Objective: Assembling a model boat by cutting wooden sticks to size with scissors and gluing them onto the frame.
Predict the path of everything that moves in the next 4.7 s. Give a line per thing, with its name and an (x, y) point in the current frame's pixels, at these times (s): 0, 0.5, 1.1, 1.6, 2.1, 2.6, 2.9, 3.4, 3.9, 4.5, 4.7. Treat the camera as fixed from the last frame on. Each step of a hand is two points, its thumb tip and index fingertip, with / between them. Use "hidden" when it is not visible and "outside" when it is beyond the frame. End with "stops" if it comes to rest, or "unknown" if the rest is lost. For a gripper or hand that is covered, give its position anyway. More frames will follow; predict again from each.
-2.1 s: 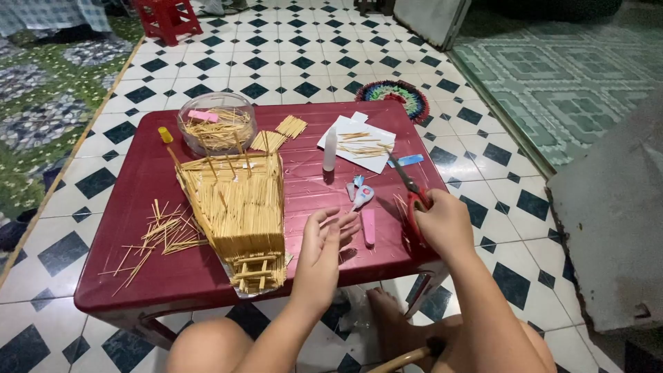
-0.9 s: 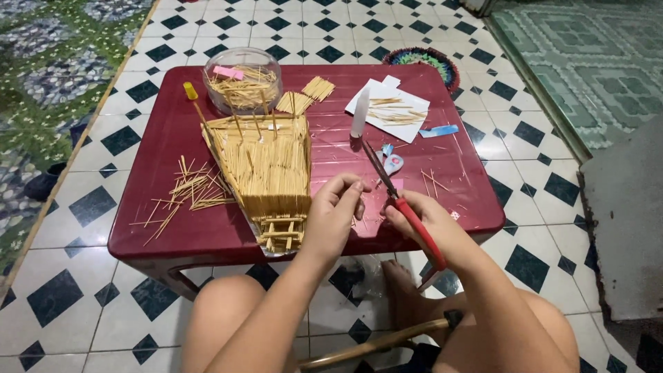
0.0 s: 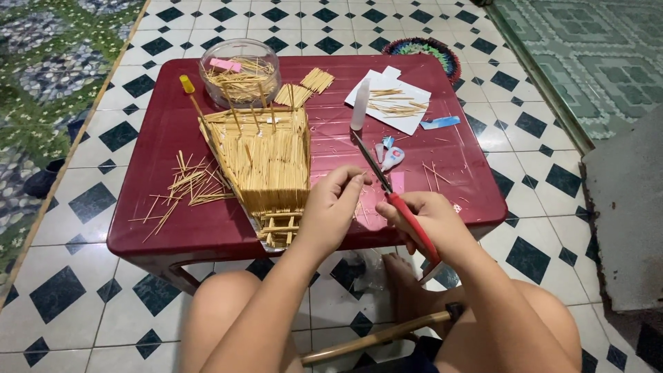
red-handled scissors: (390, 193) (390, 190) (387, 203) (383, 200) (398, 187) (472, 141) (477, 146) (448, 152) (444, 153) (474, 204) (455, 198)
thin wooden stick: (438, 174) (438, 174) (438, 174) (438, 174) (438, 174) (438, 174) (438, 174) hidden hidden hidden (416, 213)
left hand: (359, 175)/(374, 178) (370, 174)/(370, 166) (355, 174)/(350, 175) (351, 171)/(348, 171) (354, 174)/(350, 174) (169, 182)/(175, 173) (169, 182)/(177, 179) (187, 173)/(176, 173) (156, 182)/(180, 181) (411, 227)/(405, 221) (420, 220)/(419, 213)
right hand: (380, 206)/(392, 227) (393, 190)/(376, 224) (399, 210)/(364, 227) (367, 207)/(374, 232) (383, 195)/(371, 220) (456, 134)/(446, 168) (451, 152)/(469, 176) (445, 176)/(458, 185) (441, 177)/(454, 181) (435, 208)/(453, 213) (416, 213)/(426, 210)

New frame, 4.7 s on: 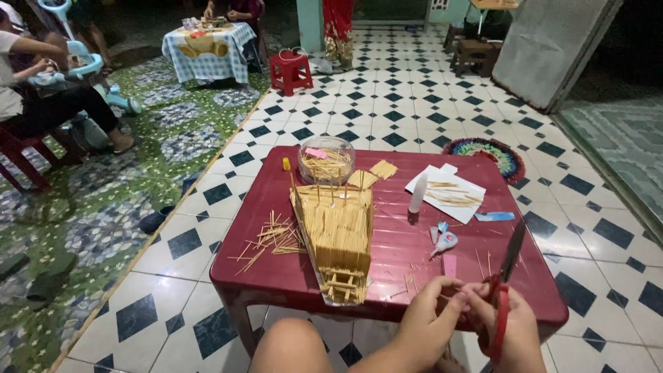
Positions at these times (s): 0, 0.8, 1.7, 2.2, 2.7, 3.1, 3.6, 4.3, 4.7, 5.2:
red-handled scissors: (502, 283) (485, 272) (455, 291) (462, 286) (464, 280) (448, 285) (447, 285) (501, 248) (505, 240) (482, 245)
thin wooden stick: (463, 291) hidden (435, 262) (435, 251) (434, 249) (430, 251) (432, 252) hidden hidden hidden
left hand: (464, 293)/(465, 288) (440, 263)/(452, 265) (430, 265)/(441, 274) (429, 261)/(441, 274) (420, 250)/(426, 248) (421, 250)/(424, 248) (424, 252)/(429, 249) (345, 259)/(354, 251) (256, 236)/(251, 222) (261, 238)/(255, 218)
right hand: (463, 291)/(474, 290) (485, 272)/(464, 305) (440, 300)/(460, 315) (443, 292)/(481, 316) (467, 276)/(442, 307) (439, 286)/(429, 314) (429, 283)/(436, 316) (476, 254)/(481, 268) (491, 265)/(499, 264) (476, 262)/(489, 264)

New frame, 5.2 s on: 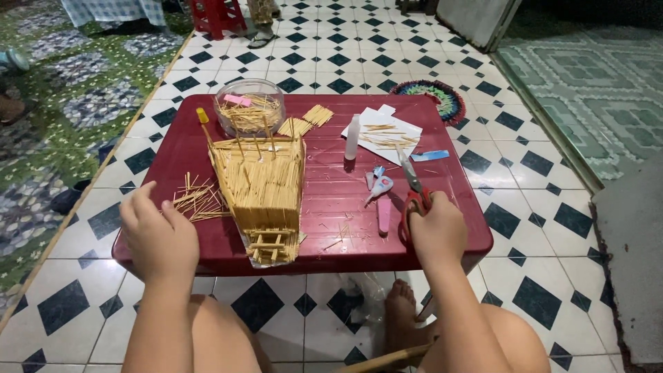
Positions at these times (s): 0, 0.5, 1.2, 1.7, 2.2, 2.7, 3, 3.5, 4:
red-handled scissors: (417, 189) (407, 191) (400, 201) (377, 214) (358, 230) (363, 234) (369, 235) (373, 235) (382, 222)
thin wooden stick: hidden hidden hidden (351, 216) (339, 212) hidden hidden hidden (366, 203)
left hand: (165, 208)/(153, 185) (208, 219)/(205, 206) (362, 224)/(364, 210) (335, 209)/(346, 208) (330, 219)/(342, 219) (329, 226)/(342, 218) (333, 236)/(347, 218) (348, 232)/(353, 225) (349, 211)/(361, 205)
right hand: (412, 207)/(424, 207) (412, 210)/(422, 213) (373, 222)/(381, 221) (364, 227)/(364, 243) (348, 249)/(364, 255) (348, 246)/(370, 268) (355, 242)/(378, 274) (359, 246)/(372, 272) (377, 224)/(371, 254)

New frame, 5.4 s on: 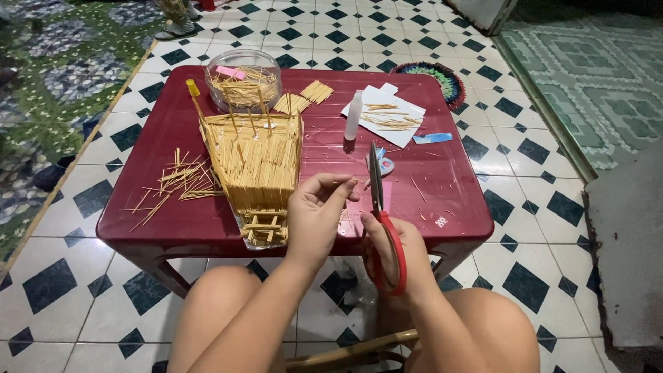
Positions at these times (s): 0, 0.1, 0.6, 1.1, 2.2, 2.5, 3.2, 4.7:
red-handled scissors: (379, 211) (387, 208) (463, 176) (432, 170) (380, 202) (365, 215) (356, 225) (361, 221)
thin wooden stick: (417, 189) (417, 189) (417, 189) hidden (361, 199) (339, 218) (333, 199) (339, 177)
left hand: (355, 183)/(352, 177) (356, 185)/(353, 178) (240, 174)/(241, 174) (149, 178)/(158, 174) (354, 193)/(367, 200) (333, 197)/(345, 211) (328, 201)/(342, 214) (322, 177)/(324, 173)
right hand: (363, 213)/(367, 247) (370, 211)/(372, 245) (427, 195)/(437, 202) (432, 193)/(439, 201) (361, 217)/(362, 223) (352, 231)/(357, 236) (343, 244)/(358, 256) (363, 225)/(335, 250)

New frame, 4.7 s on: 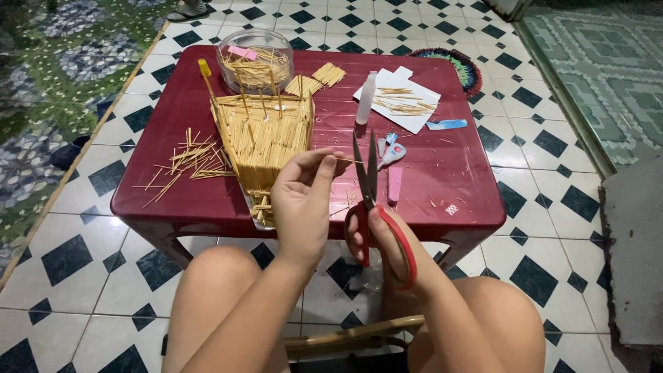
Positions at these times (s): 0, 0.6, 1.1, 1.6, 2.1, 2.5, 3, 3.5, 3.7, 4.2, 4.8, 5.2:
red-handled scissors: (370, 204) (372, 197) (377, 195) (370, 197) (369, 199) (388, 186) (446, 152) (482, 142) (509, 131) (545, 137) (570, 140) (584, 142)
small bunch of wooden sticks: (407, 105) (407, 105) (407, 105) (407, 105) (407, 105) (407, 105) (407, 105) (407, 105) (407, 105) (416, 108) (425, 111) (428, 107)
left hand: (331, 158)/(334, 154) (341, 159)/(341, 157) (338, 158)/(338, 155) (338, 158)/(338, 155) (340, 159)/(341, 156) (327, 156)/(331, 153) (149, 157)/(146, 146) (107, 164)/(119, 154) (215, 125)/(205, 102) (414, 96)/(422, 104) (405, 121)/(406, 114) (405, 112)/(407, 109)
right hand: (371, 208)/(343, 232) (360, 203)/(356, 233) (380, 196)/(352, 223) (366, 201)/(348, 227) (356, 202)/(352, 235) (385, 188)/(366, 220) (446, 148)/(415, 181) (482, 139)/(442, 167) (511, 131)/(467, 155) (546, 133)/(498, 154) (571, 136)/(518, 148) (585, 136)/(529, 149)

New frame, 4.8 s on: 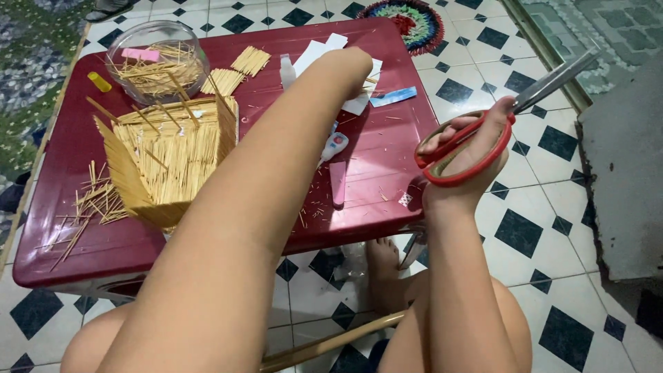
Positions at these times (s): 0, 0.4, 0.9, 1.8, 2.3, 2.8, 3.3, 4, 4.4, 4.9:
red-handled scissors: (514, 108) (529, 108) (583, 112) (575, 97) (359, 174) (290, 232) (302, 226) (335, 251) (331, 231) (328, 221)
small bunch of wooden sticks: (369, 82) (370, 78) (376, 97) (390, 138) stops
thin wooden stick: hidden hidden hidden hidden (280, 199) (261, 204) (253, 205) (288, 227) (282, 223) (280, 205)
left hand: (347, 99)/(348, 90) (344, 89)/(347, 84) (380, 126)/(382, 129) (394, 114)/(388, 115) (265, 212)/(279, 198) (251, 221)/(260, 214) (241, 220)/(254, 216) (279, 234)/(287, 240) (267, 235)/(277, 236) (264, 215)/(273, 218)
right hand: (512, 103)/(458, 125) (528, 102)/(470, 125) (590, 109)/(509, 127) (581, 96)/(501, 119) (371, 178)/(336, 210) (293, 257)/(294, 269) (288, 240)/(304, 255) (321, 258)/(325, 291) (317, 237)/(317, 266) (310, 233)/(327, 266)

